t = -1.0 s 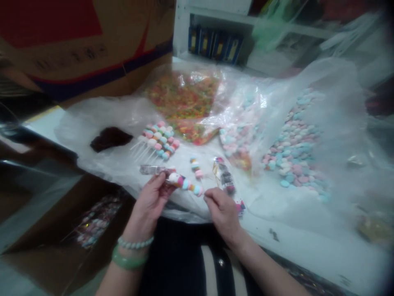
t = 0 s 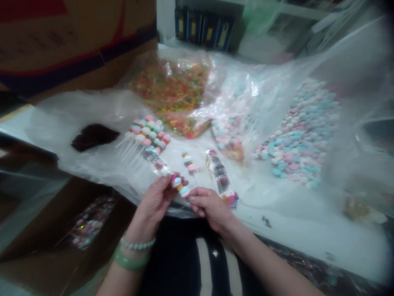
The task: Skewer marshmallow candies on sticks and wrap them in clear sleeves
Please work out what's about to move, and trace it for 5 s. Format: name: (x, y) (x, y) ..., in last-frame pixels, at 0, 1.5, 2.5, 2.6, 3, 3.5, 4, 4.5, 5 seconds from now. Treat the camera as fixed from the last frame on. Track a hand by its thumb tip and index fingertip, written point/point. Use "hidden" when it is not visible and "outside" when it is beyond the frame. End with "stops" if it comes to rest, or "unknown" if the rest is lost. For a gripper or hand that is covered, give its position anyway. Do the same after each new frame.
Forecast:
marshmallow candy skewer: (177, 183) (171, 184) (172, 181) (172, 182) (174, 181) (172, 182) (174, 183) (177, 179) (171, 175)
clear printed candy sleeve: (160, 166) (157, 172) (159, 173) (160, 173) (163, 171) (161, 174) (165, 178) (171, 176) (168, 172)
left hand: (172, 174)/(175, 174) (159, 166)/(168, 166) (164, 167)/(170, 168) (164, 169)/(171, 170) (171, 169)/(176, 172) (160, 166)/(168, 167) (163, 168)/(170, 169) (173, 168)/(178, 171) (185, 178)/(181, 174)

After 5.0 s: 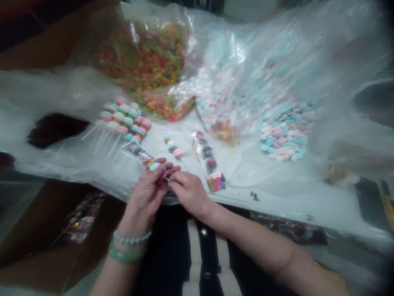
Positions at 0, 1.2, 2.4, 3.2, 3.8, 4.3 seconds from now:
marshmallow candy skewer: (152, 164) (148, 164) (170, 158) (167, 156) (176, 158) (173, 160)
clear printed candy sleeve: (148, 161) (145, 162) (170, 155) (167, 153) (177, 155) (174, 157)
gold twist tie: hidden hidden (196, 144) (193, 148) (174, 169) (173, 173)
left hand: (167, 166)/(164, 162) (165, 164)/(167, 167) (172, 171)/(169, 176) (166, 171)/(166, 174) (178, 171)/(175, 177) (175, 172)/(172, 178)
right hand: (173, 183)/(172, 189) (171, 183)/(167, 180) (195, 149)/(193, 149) (200, 147)/(196, 151) (176, 171)/(172, 173) (178, 175)/(175, 179)

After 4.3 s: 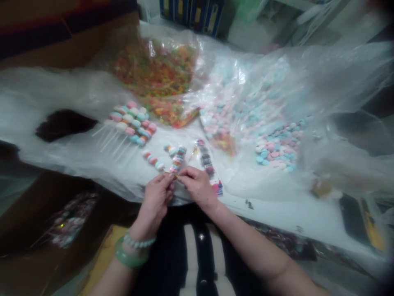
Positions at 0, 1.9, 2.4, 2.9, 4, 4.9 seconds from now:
marshmallow candy skewer: (176, 163) (163, 181) hidden hidden hidden hidden
clear printed candy sleeve: (177, 160) (161, 182) hidden hidden hidden hidden
clear printed candy sleeve: hidden hidden (203, 165) (205, 168) (155, 159) (113, 167)
left hand: (177, 174)/(173, 180) (170, 185)/(179, 177) unknown
right hand: (179, 177)/(177, 181) (176, 177)/(177, 182) (148, 170)/(146, 174) (208, 161)/(211, 159) (175, 167)/(179, 172) (140, 166)/(147, 176)

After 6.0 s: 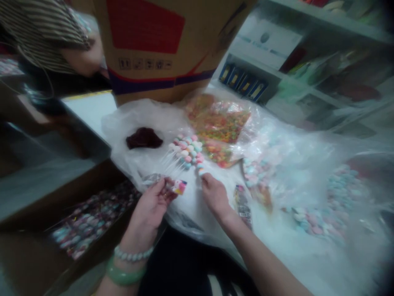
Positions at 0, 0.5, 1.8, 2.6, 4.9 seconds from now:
clear printed candy sleeve: (166, 183) (180, 184) (219, 162) (207, 198) (234, 206)
marshmallow candy skewer: (200, 165) (217, 187) (233, 192) (211, 204) (233, 199)
left hand: (164, 180)/(166, 180) (174, 180)/(176, 179) (210, 161)/(213, 161) (214, 192)/(211, 189) (234, 192)/(230, 191)
right hand: (205, 183)/(200, 182) (232, 204)/(231, 206) (251, 212)/(249, 215) (228, 223)/(224, 227) (244, 222)/(243, 223)

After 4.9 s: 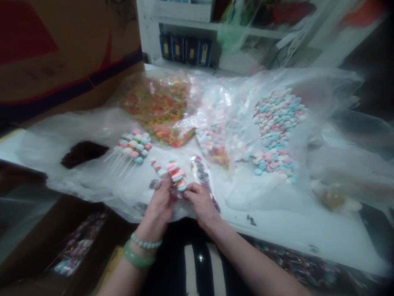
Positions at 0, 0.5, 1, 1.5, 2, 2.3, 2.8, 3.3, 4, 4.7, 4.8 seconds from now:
clear printed candy sleeve: (163, 185) (160, 186) (152, 185) (153, 184) (144, 182) (146, 180) (147, 183) (146, 183) (148, 183) (146, 167) (145, 164)
marshmallow candy skewer: (177, 177) (179, 175) (175, 177) (172, 176) (171, 183) (173, 181) (171, 183) (168, 186) (170, 187) (169, 181) (168, 177)
left hand: (171, 171)/(176, 170) (162, 176)/(170, 180) (164, 180)/(160, 185) (154, 180)/(158, 184) (144, 179)/(147, 177) (143, 180)/(144, 176) (145, 182)/(147, 179) (144, 181)/(145, 179) (152, 178)/(155, 179) (160, 170)/(159, 167) (158, 167)/(158, 164)

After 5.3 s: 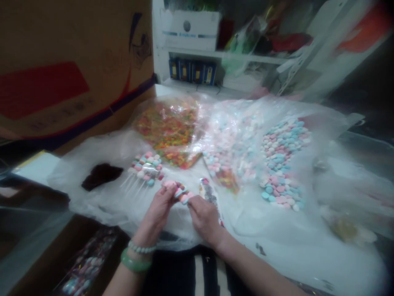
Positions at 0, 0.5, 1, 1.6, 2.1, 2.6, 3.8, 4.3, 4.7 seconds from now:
clear printed candy sleeve: (161, 179) (150, 175) (148, 177) (145, 184) (137, 185) (141, 185) (139, 185) (135, 189) (139, 189)
marshmallow candy skewer: (177, 192) (168, 190) (169, 190) (164, 196) (158, 195) (161, 194) (155, 196) (153, 197) (152, 199)
left hand: (177, 185)/(179, 186) (161, 170)/(160, 177) (157, 171)/(161, 178) (157, 178)/(161, 187) (151, 179)/(151, 180) (153, 177)/(156, 183) (148, 180)/(157, 185) (144, 180)/(146, 184) (144, 183)/(152, 188)
right hand: (191, 203)/(187, 208) (184, 202)/(177, 203) (181, 201)/(181, 200) (176, 208)/(174, 210) (176, 206)/(170, 210) (176, 208)/(180, 203) (171, 207)/(169, 212) (167, 209)/(171, 208) (167, 213)/(166, 219)

